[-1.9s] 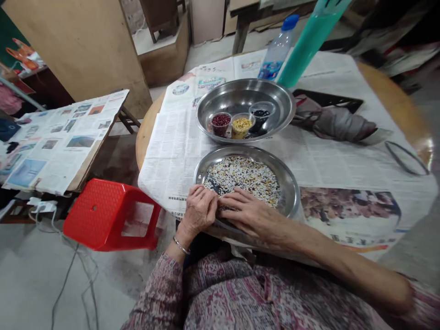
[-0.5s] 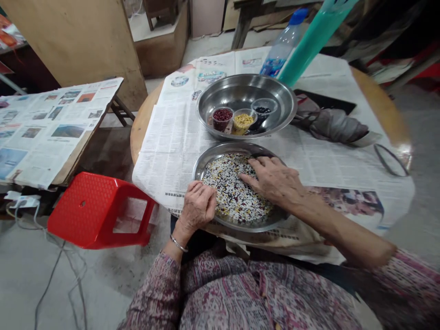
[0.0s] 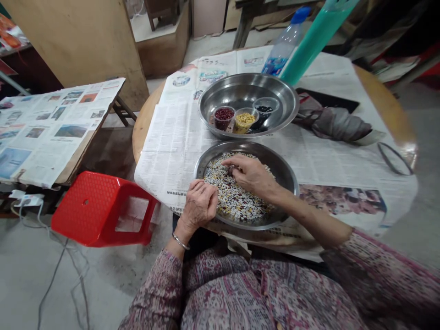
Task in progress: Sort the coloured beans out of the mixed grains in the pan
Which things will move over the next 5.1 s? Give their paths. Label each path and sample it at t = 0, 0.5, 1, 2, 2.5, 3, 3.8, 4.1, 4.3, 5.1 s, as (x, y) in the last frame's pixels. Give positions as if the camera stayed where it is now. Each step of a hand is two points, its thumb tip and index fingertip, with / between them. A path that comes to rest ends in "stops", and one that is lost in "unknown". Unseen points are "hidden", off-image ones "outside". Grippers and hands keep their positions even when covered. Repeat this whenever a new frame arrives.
mixed grains and beans: (239, 190) (239, 182) (238, 186) (237, 182) (240, 187) (240, 187) (240, 187) (240, 179) (239, 189) (238, 182)
yellow bean: hidden hidden hidden hidden (245, 130) (236, 120) hidden hidden hidden hidden
left hand: (216, 192)/(218, 198) (216, 192)/(218, 198) (215, 191)/(218, 198) (216, 191)/(218, 198) (214, 192)/(217, 198) (215, 192)/(217, 198) (213, 191)/(218, 195) (212, 190)/(216, 189) stops
right hand: (233, 168)/(219, 166) (235, 191)/(224, 189) (254, 170)/(248, 170) (238, 192)/(232, 192) (248, 131)/(242, 132) (239, 120)/(234, 122) (231, 174)/(229, 179) (223, 195)/(222, 201) (228, 166)/(222, 168) (229, 187)/(226, 187)

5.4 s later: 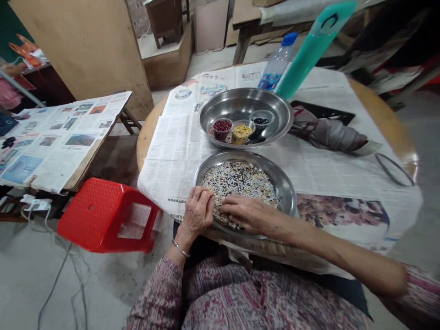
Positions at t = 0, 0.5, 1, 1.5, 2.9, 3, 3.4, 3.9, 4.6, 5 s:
left hand: (213, 198)/(217, 199) (212, 197)/(216, 196) (213, 198)/(216, 198) (212, 198)/(216, 197) (217, 199)/(216, 208) (217, 199)/(216, 208) (216, 199)/(216, 208) (219, 198)/(219, 199) (246, 188)/(246, 181) (246, 221)/(247, 221)
right hand: (229, 213)/(223, 216) (212, 202)/(205, 192) (250, 186)/(247, 178) (231, 219)/(226, 221) (257, 121)/(255, 120) (256, 122)/(254, 121) (248, 150)/(244, 153) (247, 175)/(241, 175) (262, 193)/(254, 190) (272, 195)/(263, 194)

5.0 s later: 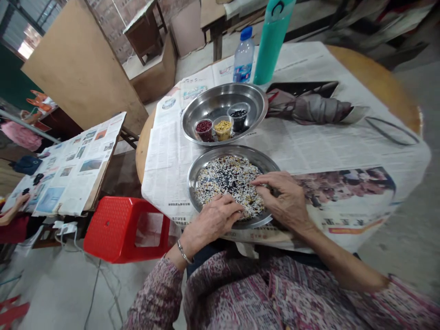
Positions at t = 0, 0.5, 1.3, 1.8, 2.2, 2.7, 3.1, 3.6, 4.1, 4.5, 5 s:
left hand: (241, 214)/(244, 214) (239, 202)/(247, 197) (251, 198)/(258, 200) (237, 196)/(240, 179) (239, 191)/(247, 190) (239, 211)/(249, 213) (229, 183)/(231, 177) (239, 183)/(245, 181) (235, 201)/(240, 195) (238, 177)/(247, 178) (231, 202)/(232, 201)

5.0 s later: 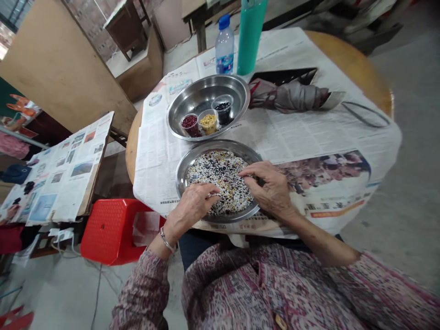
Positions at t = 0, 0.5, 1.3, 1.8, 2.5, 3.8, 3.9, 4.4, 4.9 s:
left hand: (219, 196)/(221, 195) (224, 174)/(230, 173) (240, 193)/(249, 185) (216, 170)/(212, 158) (215, 188)/(219, 190) (208, 179)/(207, 174) (219, 184)/(210, 168) (223, 193)/(231, 196) (213, 211)/(214, 217)
right hand: (246, 176)/(239, 178) (245, 176)/(239, 178) (248, 172)/(240, 170) (247, 172)/(239, 172) (247, 172)/(239, 172) (262, 166)/(246, 166) (262, 166)/(246, 165) (259, 165)/(245, 166) (258, 165)/(245, 166)

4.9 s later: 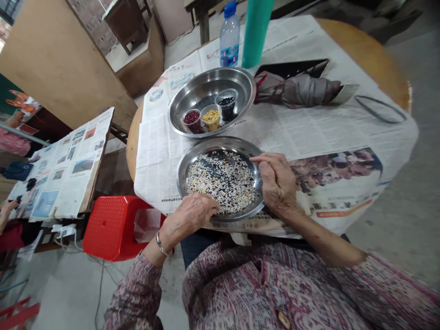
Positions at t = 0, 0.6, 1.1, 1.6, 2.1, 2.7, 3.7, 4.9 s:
left hand: (215, 209)/(215, 216) (215, 178)/(219, 182) (228, 182)/(236, 182) (201, 168)/(207, 162) (204, 171)/(212, 168) (232, 172)/(239, 170) (226, 203)/(234, 202) (217, 177)/(225, 178)

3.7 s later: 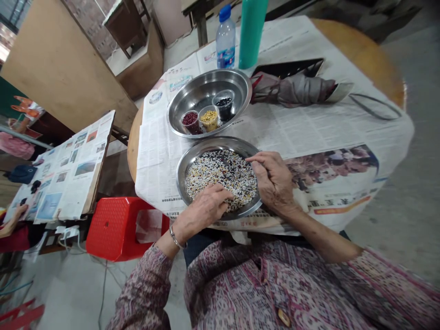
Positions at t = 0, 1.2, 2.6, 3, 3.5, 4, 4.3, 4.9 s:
left hand: (226, 202)/(234, 201) (217, 177)/(225, 178) (231, 178)/(238, 174) (206, 170)/(213, 171) (218, 174)/(227, 175) (220, 185)/(230, 183) (221, 168)/(213, 153) (234, 200)/(241, 199)

